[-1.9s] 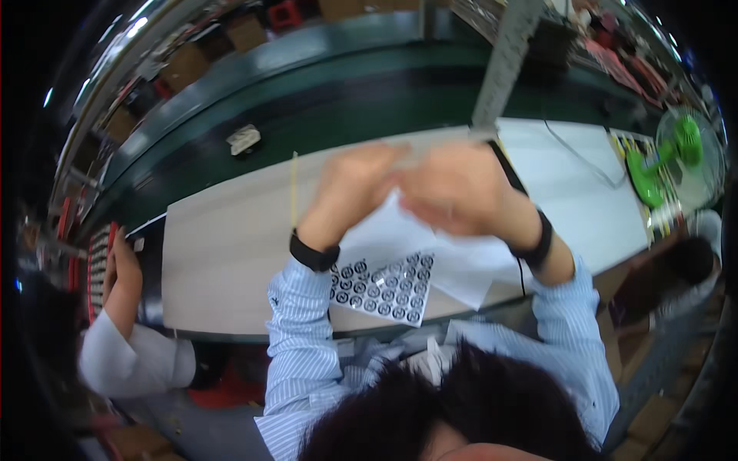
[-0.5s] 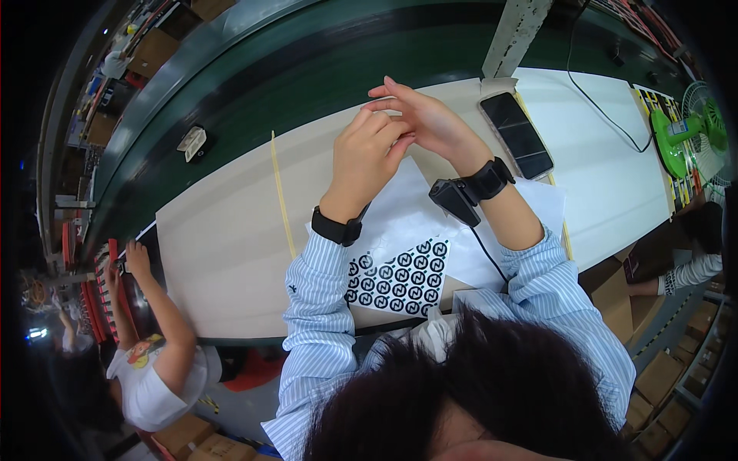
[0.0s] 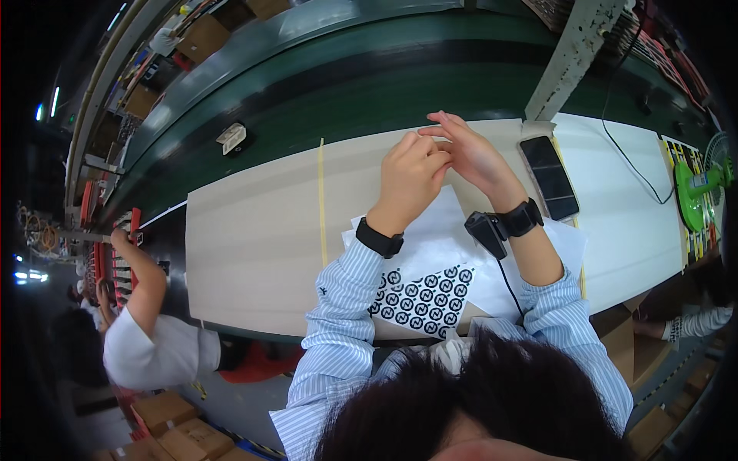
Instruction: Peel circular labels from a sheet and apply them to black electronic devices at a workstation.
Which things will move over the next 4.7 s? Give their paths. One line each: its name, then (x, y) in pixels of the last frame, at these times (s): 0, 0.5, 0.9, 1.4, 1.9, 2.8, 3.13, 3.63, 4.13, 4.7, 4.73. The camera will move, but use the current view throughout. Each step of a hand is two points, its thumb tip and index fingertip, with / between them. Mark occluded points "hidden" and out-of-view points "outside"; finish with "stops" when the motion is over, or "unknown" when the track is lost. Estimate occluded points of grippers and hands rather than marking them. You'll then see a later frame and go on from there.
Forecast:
left hand: (446, 164)/(449, 158) (438, 160)/(444, 153) (436, 154)/(440, 151) (437, 154)/(435, 151) (446, 164)/(440, 160) (454, 178)/(455, 163) (452, 179)/(454, 164) (445, 176)/(453, 165) (442, 175)/(448, 165) stops
right hand: (445, 114)/(427, 118) (451, 110)/(433, 111) (452, 110)/(431, 109) (455, 109)/(432, 107) (440, 122)/(431, 119) (423, 150)/(430, 134) (421, 147)/(431, 134) (417, 152)/(426, 134) (413, 159)/(424, 138) stops

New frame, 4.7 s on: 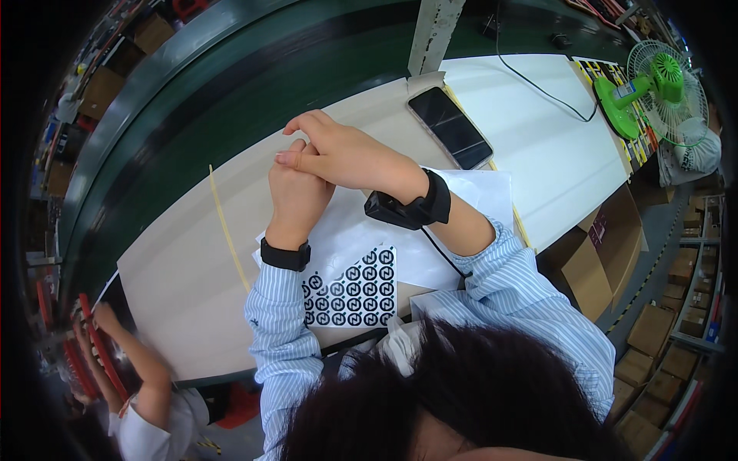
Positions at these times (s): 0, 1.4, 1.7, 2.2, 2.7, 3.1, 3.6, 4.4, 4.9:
left hand: (325, 163)/(328, 150) (325, 167)/(325, 150) (328, 164)/(327, 150) (333, 163)/(328, 147) (338, 151)/(334, 144) (345, 148)/(339, 137) (345, 151)/(344, 141) (339, 158)/(339, 143) (335, 165)/(335, 153)

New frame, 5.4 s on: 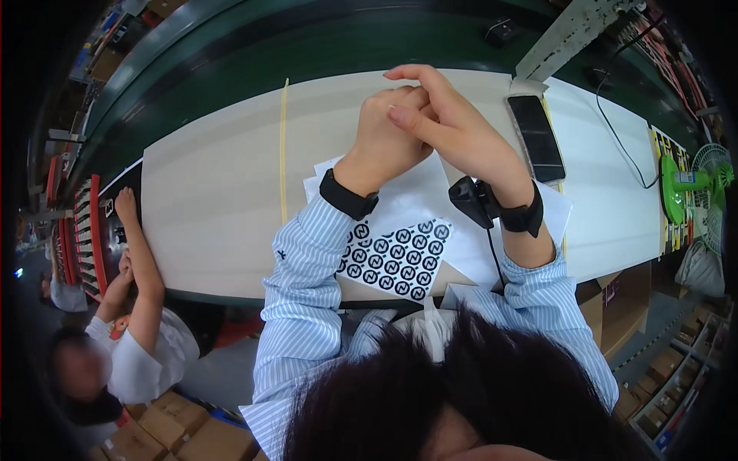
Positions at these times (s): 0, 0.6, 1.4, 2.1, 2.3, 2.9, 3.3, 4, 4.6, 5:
black electronic device: (500, 32) (500, 32) (500, 32) (500, 32) (500, 32) (500, 32) (500, 32) (439, 23) (391, 22) (387, 23)
round black logo label: hidden hidden hidden hidden hidden hidden hidden (366, 222) (470, 97) (481, 91)
blank white backing sheet: (404, 194) (404, 194) (398, 169) (409, 173) (409, 173) (412, 173) (408, 172) (402, 168) (407, 173) (407, 173)
left hand: (430, 125)/(436, 111) (400, 120)/(386, 106) (353, 178)/(340, 159) (354, 181)/(343, 171) (353, 179)/(342, 170) (355, 177)/(346, 170) (356, 175)/(346, 168) (360, 176)/(342, 166) (384, 39)/(355, 21) (364, 33)/(338, 22)
right hand: (395, 114)/(392, 74) (405, 102)/(402, 74) (367, 218)/(370, 212) (364, 222)/(370, 211) (363, 225)/(370, 215) (363, 222)/(369, 212) (365, 228)/(367, 214) (367, 222)/(371, 214) (475, 90)/(474, 89) (492, 82)/(489, 84)

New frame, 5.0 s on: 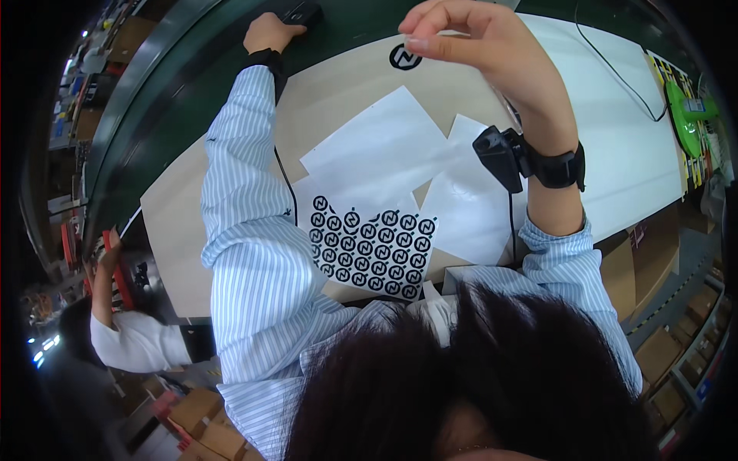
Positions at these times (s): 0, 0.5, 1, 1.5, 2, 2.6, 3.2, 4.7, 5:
black electronic device: (302, 15) (386, 110) (427, 165) (443, 154) (390, 146) (304, 158) (213, 81) (157, 141) (157, 141)
round black logo label: (405, 56) (397, 92) (393, 125) (393, 114) (375, 110) (356, 126) hidden hidden hidden
left hand: (304, 25)/(276, 23) (347, 134)/(335, 33) (385, 154)/(340, 40) (338, 150)/(321, 38) (353, 142)/(311, 33) (346, 142)/(317, 55) (227, 88)/(193, 77) (288, 84)/(281, 72) (302, 57)/(284, 37)
right hand: (412, 42)/(414, 45) (402, 77)/(405, 71) (395, 111)/(396, 103) (390, 98)/(395, 91) (364, 96)/(362, 16) (354, 107)/(355, 46) (366, 217)/(352, 196) (367, 211)/(365, 202) (359, 214)/(358, 207)

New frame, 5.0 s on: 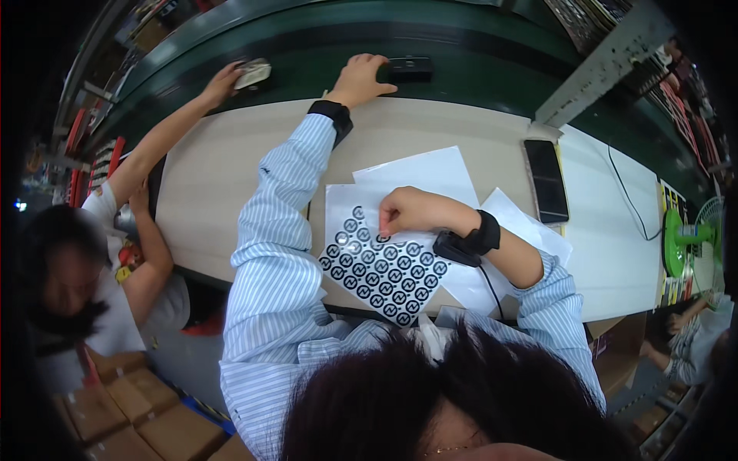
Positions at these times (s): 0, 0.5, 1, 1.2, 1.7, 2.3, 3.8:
black electronic device: (408, 69) (400, 68) (492, 210) (489, 240) (481, 258) (487, 241) (433, 157)
round black logo label: (383, 236) (387, 212) (466, 155) (460, 168) (443, 172) (441, 175) (455, 167)
left hand: (392, 86)/(385, 62) (391, 82)/(378, 50) (450, 212)/(472, 95) (444, 218)/(446, 105) (441, 220)/(427, 106) (426, 206)/(426, 114) (432, 171)/(436, 103)
right hand: (385, 235)/(386, 229) (393, 206)/(395, 202) (471, 143)/(478, 142) (466, 152)/(474, 154) (448, 164)/(460, 162) (442, 179)/(469, 123) (478, 150)/(474, 116)

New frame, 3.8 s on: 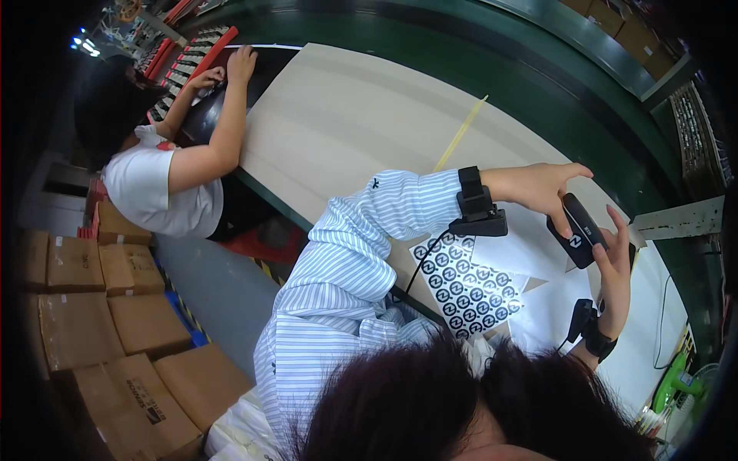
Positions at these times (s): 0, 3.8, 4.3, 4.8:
right hand: (601, 239)/(608, 208) outside/(633, 456) unknown

